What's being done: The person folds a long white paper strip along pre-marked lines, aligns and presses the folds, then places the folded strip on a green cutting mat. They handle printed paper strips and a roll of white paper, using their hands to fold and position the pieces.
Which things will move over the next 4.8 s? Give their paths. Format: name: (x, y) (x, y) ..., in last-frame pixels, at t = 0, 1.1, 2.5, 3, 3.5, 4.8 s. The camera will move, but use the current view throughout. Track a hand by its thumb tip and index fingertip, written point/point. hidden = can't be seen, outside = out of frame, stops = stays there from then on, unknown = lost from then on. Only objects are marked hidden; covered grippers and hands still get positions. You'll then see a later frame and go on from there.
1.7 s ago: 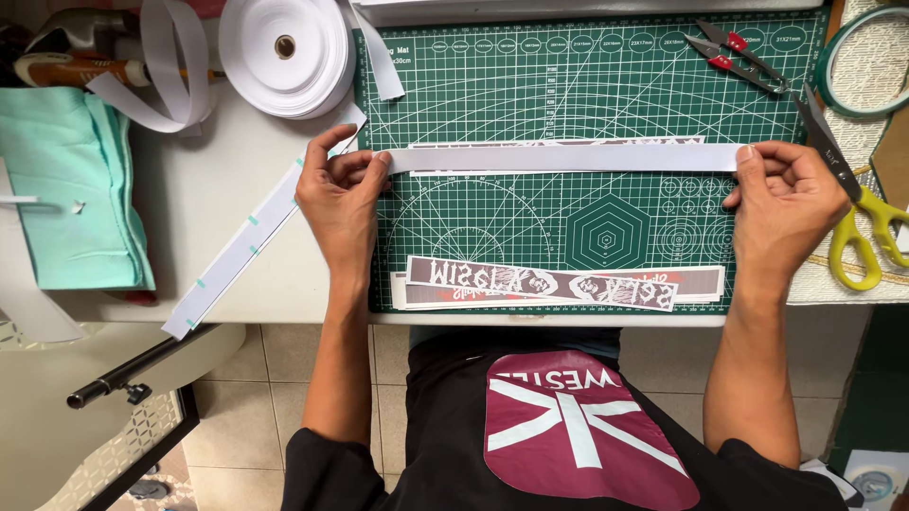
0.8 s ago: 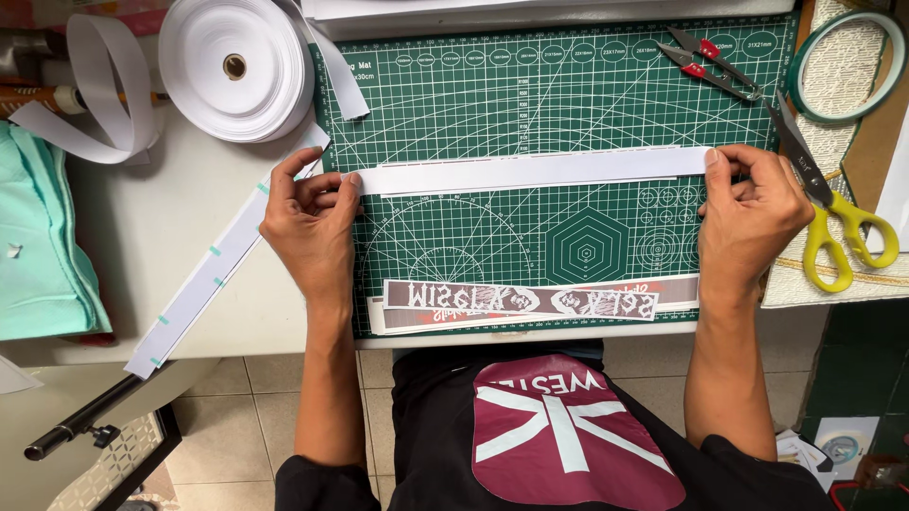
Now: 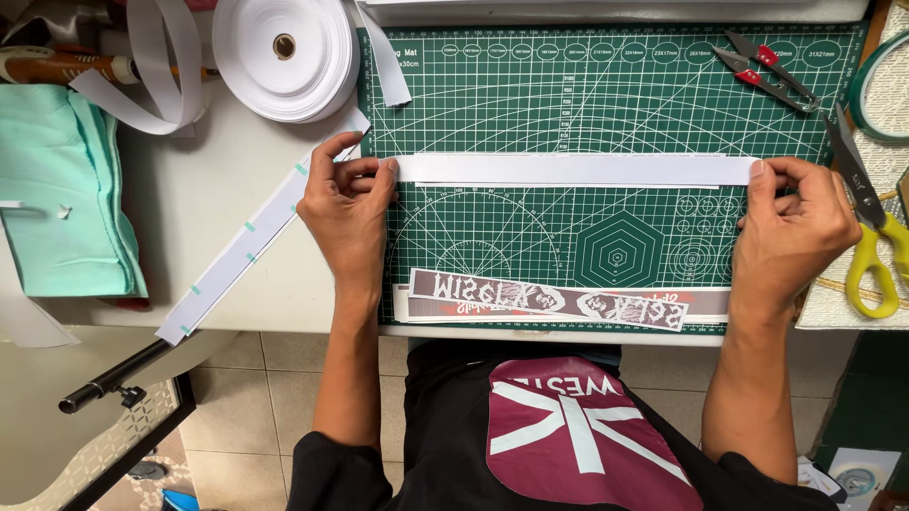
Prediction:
white ribbon strip: (571, 170) (570, 177) (571, 181) (572, 181) (575, 181) (570, 205)
left hand: (389, 159)/(362, 134) (392, 168)/(363, 144) (390, 172)/(365, 149) (391, 173)/(364, 150) (393, 171)/(368, 148) (389, 198)/(355, 154)
right hand: (762, 157)/(767, 164) (761, 175)/(768, 176) (760, 181)/(765, 181) (763, 181)/(767, 181) (763, 182)/(769, 183) (757, 215)/(743, 214)

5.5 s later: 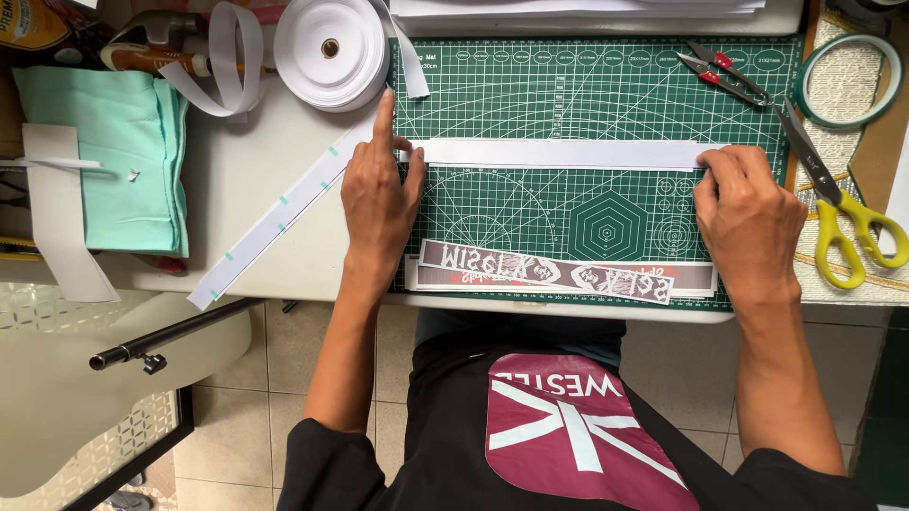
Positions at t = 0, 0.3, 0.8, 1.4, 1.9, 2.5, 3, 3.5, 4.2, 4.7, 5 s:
small green tape piece: hidden hidden hidden hidden hidden (578, 146) (568, 131) (561, 131) stops
left hand: (415, 150)/(384, 95) (508, 197)/(500, 132) (567, 237)/(556, 150) (576, 255)/(561, 149) (576, 255)/(559, 153) (578, 256)/(549, 144) (590, 245)/(549, 150) (592, 247)/(548, 154) (588, 250)/(547, 154) (591, 245)/(550, 143) (593, 241)/(549, 141)
right hand: (708, 172)/(706, 170) (713, 173)/(709, 168) (712, 170)/(708, 163) (654, 167)/(656, 155) (578, 162)/(573, 120) (582, 147)/(584, 110) (568, 128)/(563, 79) (562, 127)/(553, 82) stops

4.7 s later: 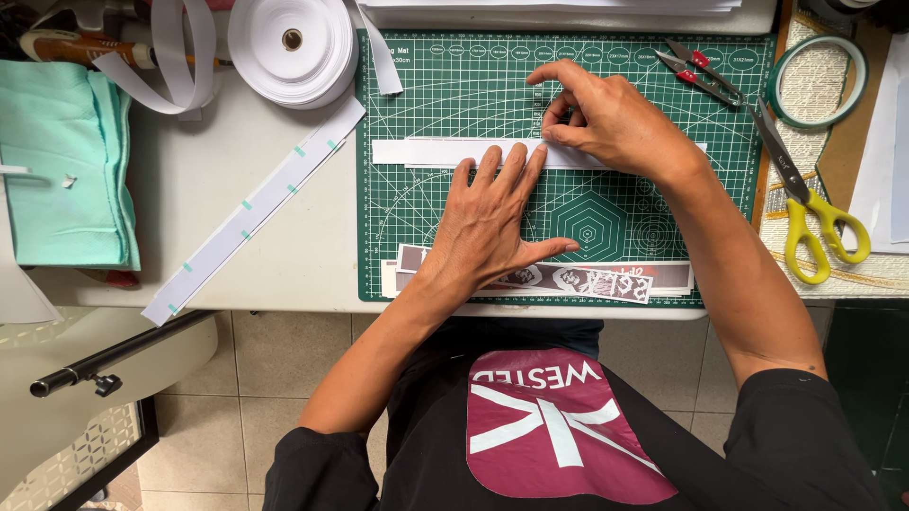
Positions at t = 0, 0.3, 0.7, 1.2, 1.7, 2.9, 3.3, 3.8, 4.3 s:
left hand: (577, 256)/(534, 150) (579, 252)/(533, 149) (580, 249)/(535, 151) (578, 248)/(535, 149) (578, 244)/(533, 147) (569, 248)/(524, 153) (464, 232)/(422, 157) (452, 239)/(424, 158) (452, 228)/(421, 156)
right hand: (546, 132)/(534, 81) (545, 134)/(533, 82) (544, 133)/(525, 80) (541, 133)/(531, 100) (541, 134)/(537, 99) (555, 175)/(541, 147) (554, 172)/(545, 147) (548, 180)/(543, 153) (546, 183)/(541, 154)

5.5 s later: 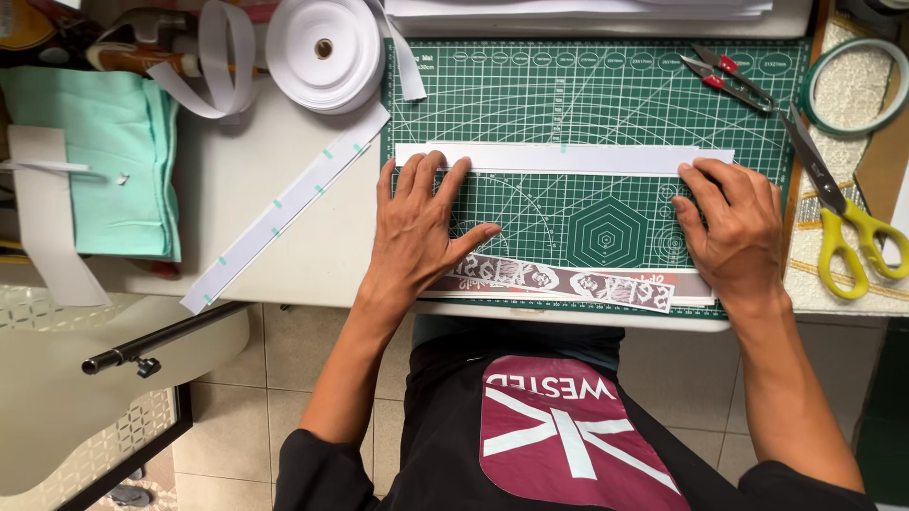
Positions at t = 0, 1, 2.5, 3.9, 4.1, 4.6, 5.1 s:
small green tape piece: hidden hidden hidden (466, 169) (453, 123) (410, 116) (407, 120)
left hand: (502, 231)/(460, 164) (509, 209)/(447, 169) outside (433, 201)/(409, 186) (447, 234)/(405, 169) (446, 236)/(407, 157) (448, 237)/(411, 158)
right hand: (674, 198)/(685, 175) (679, 200)/(694, 171) (701, 192)/(731, 152) (467, 175)/(469, 136) (453, 121)/(453, 86) (407, 113)/(404, 84) (406, 117)/(403, 90)

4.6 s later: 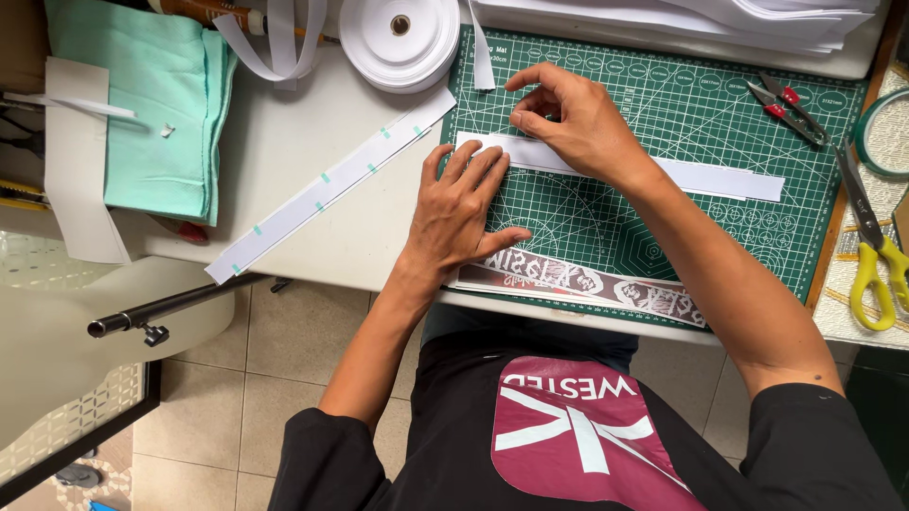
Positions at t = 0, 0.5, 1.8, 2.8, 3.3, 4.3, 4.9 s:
small green tape piece: (511, 121) (504, 124) (500, 133) (500, 132) (499, 133) (500, 133) (501, 141)
right hand: (511, 117)/(511, 90) (505, 121)/(504, 96) (503, 125)/(501, 101) (507, 120)/(504, 97) (502, 128)/(504, 100) (499, 129)/(507, 88) (530, 127)/(528, 109)

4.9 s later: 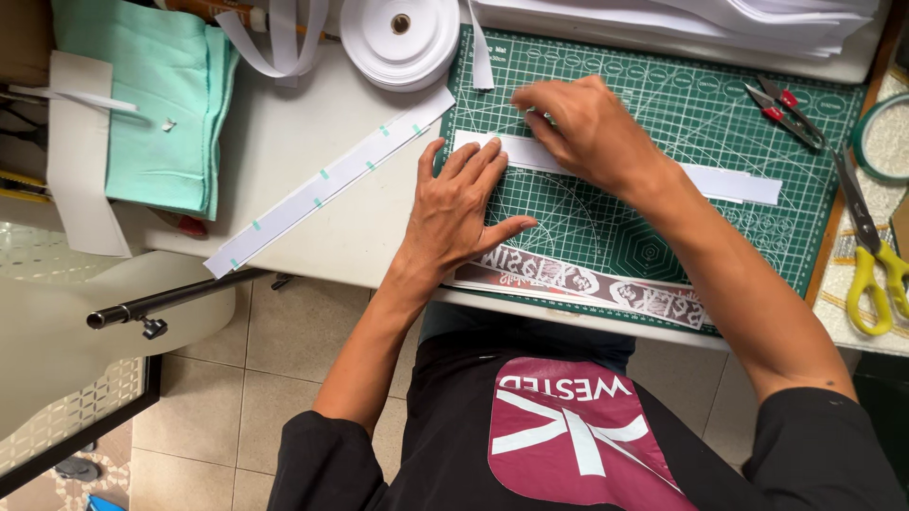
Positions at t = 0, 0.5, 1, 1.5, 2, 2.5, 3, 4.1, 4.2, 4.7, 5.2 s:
left hand: (538, 227)/(500, 157) (548, 238)/(505, 158) (537, 248)/(505, 158) (532, 240)/(497, 169) (539, 239)/(499, 167) (544, 239)/(500, 175) (550, 241)/(508, 160) (545, 72)/(537, 65) outside outside outside
right hand: (523, 122)/(521, 104) (538, 183)/(531, 160) (537, 174)/(532, 152) (527, 174)/(506, 143) (521, 176)/(507, 143) (523, 165)/(507, 143) (633, 184)/(618, 156) (790, 220)/(799, 206) (802, 221)/(811, 209) (813, 221)/(820, 209) (818, 221)/(824, 208)

